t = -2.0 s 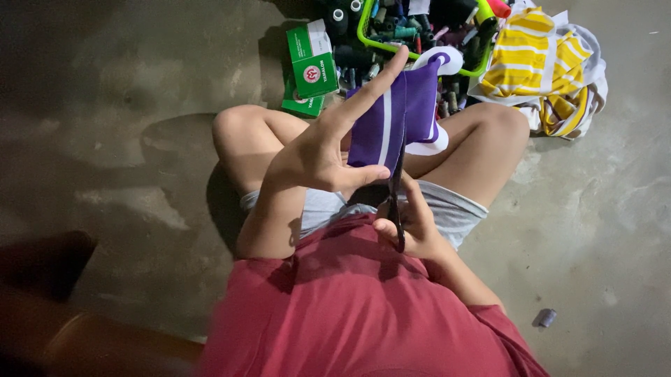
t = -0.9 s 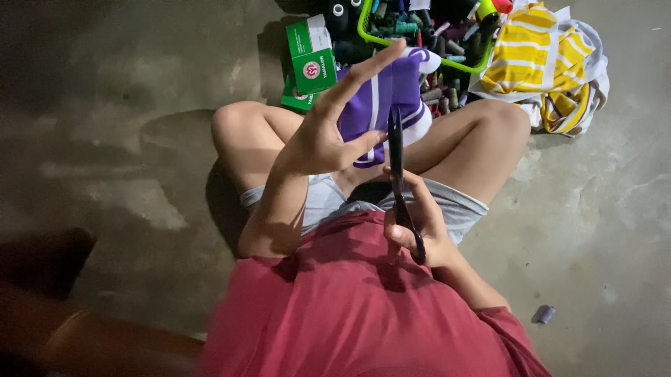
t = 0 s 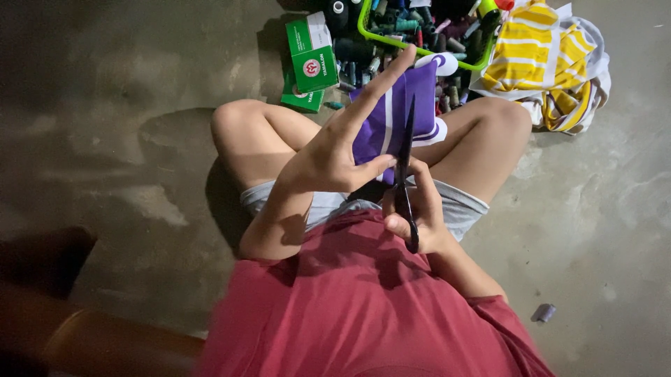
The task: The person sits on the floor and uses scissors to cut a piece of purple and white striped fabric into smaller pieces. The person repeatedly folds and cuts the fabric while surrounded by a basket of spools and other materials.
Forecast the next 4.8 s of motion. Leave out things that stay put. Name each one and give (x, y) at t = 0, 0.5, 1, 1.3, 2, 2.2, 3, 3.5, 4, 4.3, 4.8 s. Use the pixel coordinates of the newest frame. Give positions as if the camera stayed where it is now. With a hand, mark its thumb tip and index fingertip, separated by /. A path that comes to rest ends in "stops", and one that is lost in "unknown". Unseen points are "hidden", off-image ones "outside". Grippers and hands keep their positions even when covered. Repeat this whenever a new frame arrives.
black scissors: (403, 180) (402, 182) (401, 182) (400, 182) (398, 182) (398, 183) (397, 183) (441, 163) (397, 154) (472, 137) (415, 151)
purple and white striped fabric: (398, 115) (398, 115) (398, 115) (398, 117) (398, 118) (398, 118) (397, 119) (393, 111) (369, 162) (397, 106) (376, 157)
left hand: (397, 153)/(402, 59) (393, 162)/(401, 60) (397, 160)/(404, 64) (396, 169)/(404, 64) (394, 172)/(402, 72) (394, 171)/(403, 73) (395, 166)/(403, 74) (390, 127)/(397, 108) (353, 168)/(358, 155) (366, 110)/(375, 88) (356, 158)/(364, 143)
right hand: (387, 222)/(392, 165) (387, 225)/(392, 162) (384, 220)/(393, 159) (382, 219)/(391, 162) (378, 215)/(387, 162) (378, 215)/(389, 162) (375, 210)/(383, 163) (404, 186)/(445, 145) (379, 177)/(393, 143) (407, 142)/(448, 105) (393, 167)/(410, 139)

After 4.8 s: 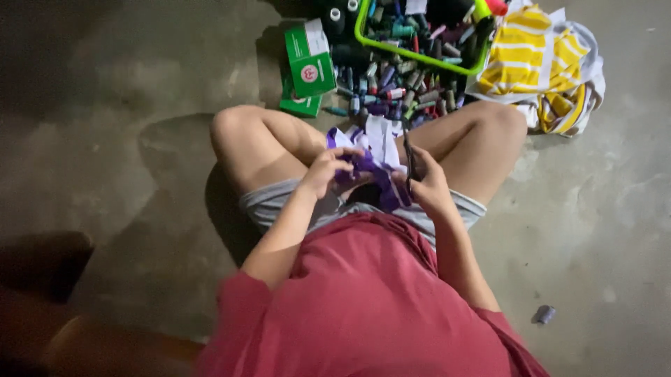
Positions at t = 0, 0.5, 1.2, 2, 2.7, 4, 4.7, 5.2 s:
black scissors: (410, 159) (420, 149) (427, 147) (425, 175) (399, 191) stops
purple and white striped fabric: (372, 165) (375, 173) (381, 160) (377, 112) (385, 119) (390, 132) stops
left hand: (353, 166)/(360, 152) (357, 165)/(366, 159) (369, 150)/(371, 125) (382, 125)/(388, 75) (389, 151)/(404, 86) (397, 173)/(409, 98) stops
right hand: (389, 175)/(405, 147) (404, 165)/(410, 146) (393, 162)/(413, 126) (408, 215)/(411, 159) (384, 233)/(382, 175) (379, 235)/(386, 183) (376, 230)/(385, 185) (372, 225)/(383, 181)

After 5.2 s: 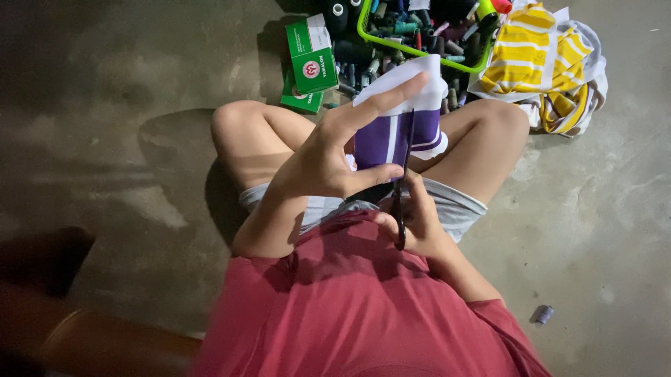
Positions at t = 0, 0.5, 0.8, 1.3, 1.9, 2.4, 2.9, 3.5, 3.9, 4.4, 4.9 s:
black scissors: (401, 184) (459, 153) (404, 158) (441, 124) (404, 184) (398, 176) (398, 175) (391, 175) (395, 177) stops
purple and white striped fabric: (396, 124) (378, 115) (373, 178) (379, 129) (376, 116) (384, 123) (385, 131) (371, 137) (379, 136) stops
left hand: (403, 167)/(415, 88) (396, 153)/(399, 86) (360, 151)/(365, 145) (374, 118)/(389, 81) (386, 121)/(400, 71) (387, 141)/(409, 88) (393, 151)/(396, 59) (375, 113)/(382, 105) (372, 112)/(378, 106) (372, 116)/(379, 105) (372, 119)/(380, 110)
right hand: (375, 217)/(386, 173) (409, 183)/(456, 140) (381, 171)/(392, 137) (408, 150)/(442, 105) (395, 222)/(388, 174) (384, 214)/(383, 166) (379, 214)/(381, 166) (374, 217)/(375, 164) (380, 219)/(378, 164) (383, 226)/(379, 169) (379, 224)/(377, 170)

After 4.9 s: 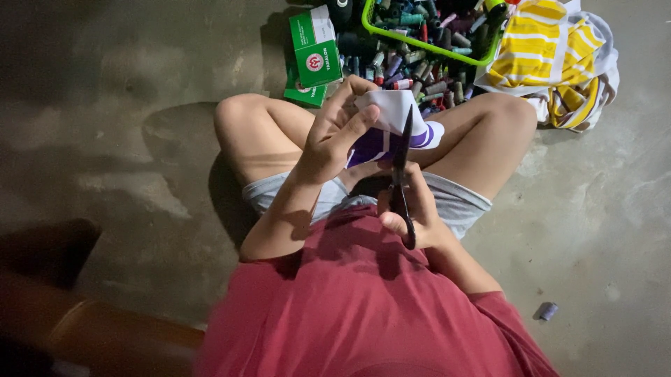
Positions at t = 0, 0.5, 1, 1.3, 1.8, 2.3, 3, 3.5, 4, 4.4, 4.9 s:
black scissors: (399, 176) (395, 172) (404, 160) (429, 147) (414, 199) (426, 212) (428, 211) (475, 217) stops
purple and white striped fabric: (386, 132) (383, 132) (386, 136) (372, 126) (396, 116) (417, 135) (438, 167) (426, 176) (378, 158) (422, 163) (382, 158)
left hand: (376, 113)/(383, 104) (375, 114)/(383, 106) (386, 124)/(391, 117) (375, 95)/(376, 80) (407, 80)/(404, 64) (417, 113)/(440, 130) (441, 182)/(460, 175) (439, 153)/(455, 162) (346, 93)/(345, 73) (389, 208)/(406, 192) (360, 111)/(373, 97)
right hand: (382, 219)/(380, 165) (374, 214)/(376, 164) (372, 197)/(383, 147) (399, 165)/(435, 124) (422, 232)/(414, 201) (429, 238)/(415, 204) (420, 219)/(429, 218) (399, 226)/(390, 217) (383, 235)/(390, 244) (424, 164)/(399, 143) (429, 187)/(407, 212)

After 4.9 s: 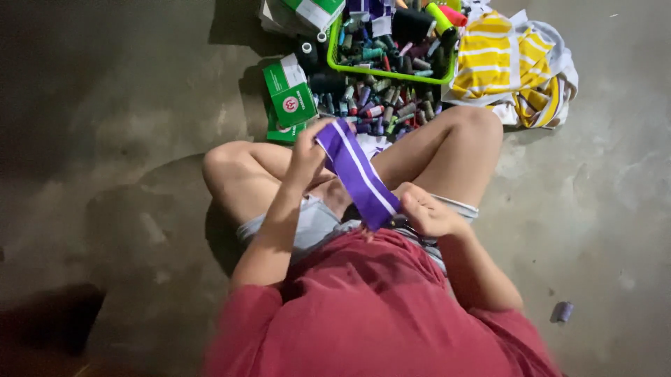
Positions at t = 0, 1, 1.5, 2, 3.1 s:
purple and white striped fabric: (359, 176) (375, 184) (369, 181) (390, 143) (367, 16)
left hand: (333, 136)/(342, 121) (366, 140)/(400, 137) (360, 178)/(357, 174) (350, 159)/(355, 144) (338, 126)/(336, 126)
right hand: (403, 197)/(390, 224) (359, 205)/(366, 210) (367, 161)/(362, 160) (386, 137)/(390, 130) (355, 8)/(358, 10)

